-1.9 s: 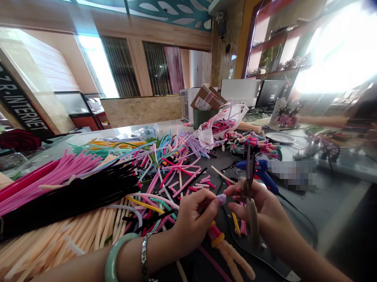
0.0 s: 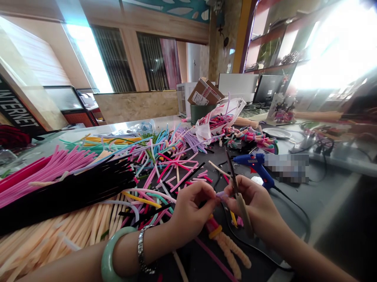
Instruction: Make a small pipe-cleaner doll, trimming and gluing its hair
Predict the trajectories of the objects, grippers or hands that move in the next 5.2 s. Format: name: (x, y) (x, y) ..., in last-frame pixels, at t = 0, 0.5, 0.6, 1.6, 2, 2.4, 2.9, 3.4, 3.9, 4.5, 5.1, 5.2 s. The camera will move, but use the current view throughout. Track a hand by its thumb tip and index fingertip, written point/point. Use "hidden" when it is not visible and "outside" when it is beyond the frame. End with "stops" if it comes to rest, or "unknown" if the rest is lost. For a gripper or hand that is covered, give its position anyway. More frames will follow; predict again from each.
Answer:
beige-handled scissors: (238, 193) (244, 186) (243, 186) (247, 188) (244, 190) (243, 194) (247, 192) (249, 189) (257, 181) (249, 187) stops
left hand: (220, 199)/(215, 200) (225, 201)/(216, 195) (225, 199)/(216, 194) (226, 202)/(221, 194) (224, 198)/(222, 197) (224, 201)/(221, 202) (225, 202)/(223, 202) (226, 204)/(224, 199) (224, 198)/(221, 198) (219, 199)/(220, 199) (218, 202)/(218, 198) (219, 204)/(217, 195)
right hand: (223, 200)/(229, 193) (223, 192)/(231, 195) (222, 192)/(230, 194) (226, 195)/(234, 191) (222, 200)/(232, 193) (224, 199)/(231, 195) (225, 198)/(233, 194) (227, 196)/(235, 193) (233, 186)/(237, 186) (224, 199)/(234, 191) (223, 200)/(232, 194) (223, 199)/(232, 193)

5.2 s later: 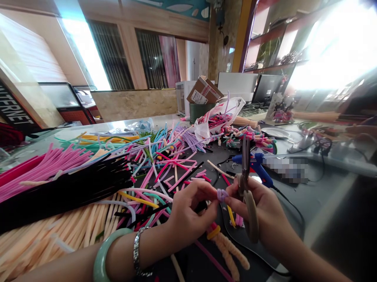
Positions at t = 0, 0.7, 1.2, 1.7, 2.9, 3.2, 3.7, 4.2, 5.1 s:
beige-handled scissors: (246, 188) (247, 184) (250, 181) (248, 189) (231, 195) (229, 195) (234, 205) (239, 199) (246, 184)
small lilac pipe-cleaner piece: (222, 196) (223, 195) (224, 196) (212, 186) (203, 178) (204, 178) (204, 177) (201, 174) (210, 190)
left hand: (217, 204)/(215, 195) (219, 202)/(214, 190) (219, 203)/(217, 189) (207, 187)/(206, 186) (206, 178)/(193, 178) (207, 179)/(191, 182) (207, 177)/(194, 177) (204, 176)/(196, 170) (221, 197)/(211, 186)
right hand: (221, 199)/(230, 194) (224, 196)/(229, 194) (225, 195)/(232, 190) (228, 198)/(233, 193) (231, 206)/(234, 197) (228, 208)/(230, 200) (224, 219)/(233, 213) (236, 224)/(235, 200) (228, 194)/(234, 190)

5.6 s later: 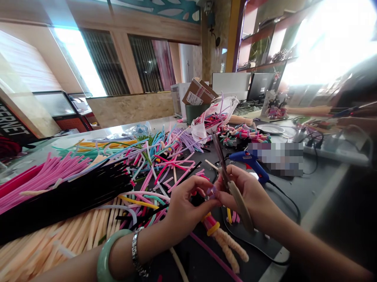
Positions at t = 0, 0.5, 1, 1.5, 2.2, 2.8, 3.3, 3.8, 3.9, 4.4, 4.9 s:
beige-handled scissors: (229, 182) (236, 188) (237, 180) (244, 177) (243, 175) (244, 173) (243, 174) (244, 173) (244, 171) (235, 177) (236, 177)
small lilac pipe-cleaner piece: (211, 193) (223, 198) (222, 201) (221, 197) (219, 197) (219, 196) (217, 194) (216, 191) stops
left hand: (218, 201)/(212, 187) (220, 198)/(221, 196) (222, 202)/(221, 202) (221, 200)/(219, 203) (218, 199)/(216, 202) (218, 198)/(216, 201) (219, 202)/(216, 195) (219, 199)/(214, 192) stops
right hand: (217, 196)/(220, 186) (225, 200)/(229, 191) (222, 200)/(226, 188) (222, 195)/(227, 185) (221, 194)/(228, 187) (222, 193)/(229, 185) (221, 189)/(229, 185) (220, 186)/(228, 183) (222, 183)/(229, 181) (218, 192)/(225, 185) (219, 190)/(225, 186)

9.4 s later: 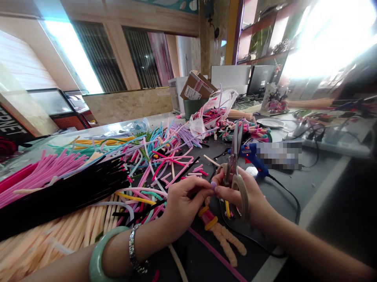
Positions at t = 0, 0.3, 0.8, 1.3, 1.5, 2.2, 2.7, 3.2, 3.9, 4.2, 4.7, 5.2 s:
beige-handled scissors: (235, 174) (235, 172) (237, 171) (234, 170) (233, 170) (238, 172) (237, 172) (236, 174) (235, 176) (234, 177) (235, 179) (238, 184)
left hand: (210, 190)/(212, 189) (211, 192)/(215, 180) (211, 191)/(214, 185) (211, 191)/(211, 189) (211, 190)/(210, 190) (212, 192)/(212, 189) (213, 188)/(212, 190) (212, 188)/(211, 191) (213, 187)/(210, 189) (214, 187)/(211, 189) (214, 186)/(212, 190) (215, 191)/(213, 197)

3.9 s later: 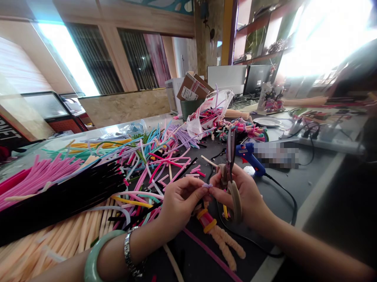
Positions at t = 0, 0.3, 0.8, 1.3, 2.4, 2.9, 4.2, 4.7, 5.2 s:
beige-handled scissors: (230, 176) (229, 178) (231, 180) (234, 184) (225, 182) (218, 182) (219, 188) (220, 181) (218, 182)
small lilac pipe-cleaner piece: (207, 187) (209, 187) (209, 188) (210, 189) (210, 187) (195, 178) (194, 177) (194, 176) (193, 174)
left hand: (209, 188)/(206, 190) (210, 188)/(208, 190) (210, 188)/(208, 191) (211, 193)/(209, 198) (210, 186)/(207, 189) (196, 176)/(196, 181) (198, 175)/(194, 184) (196, 176)/(194, 180) (194, 173)/(191, 180)
right hand: (207, 192)/(220, 181) (206, 192)/(221, 183) (209, 190)/(220, 181) (214, 190)/(223, 184) (216, 189)/(221, 182) (215, 199)/(219, 178) (214, 193)/(229, 197) (213, 198)/(223, 185) (213, 202)/(219, 182)

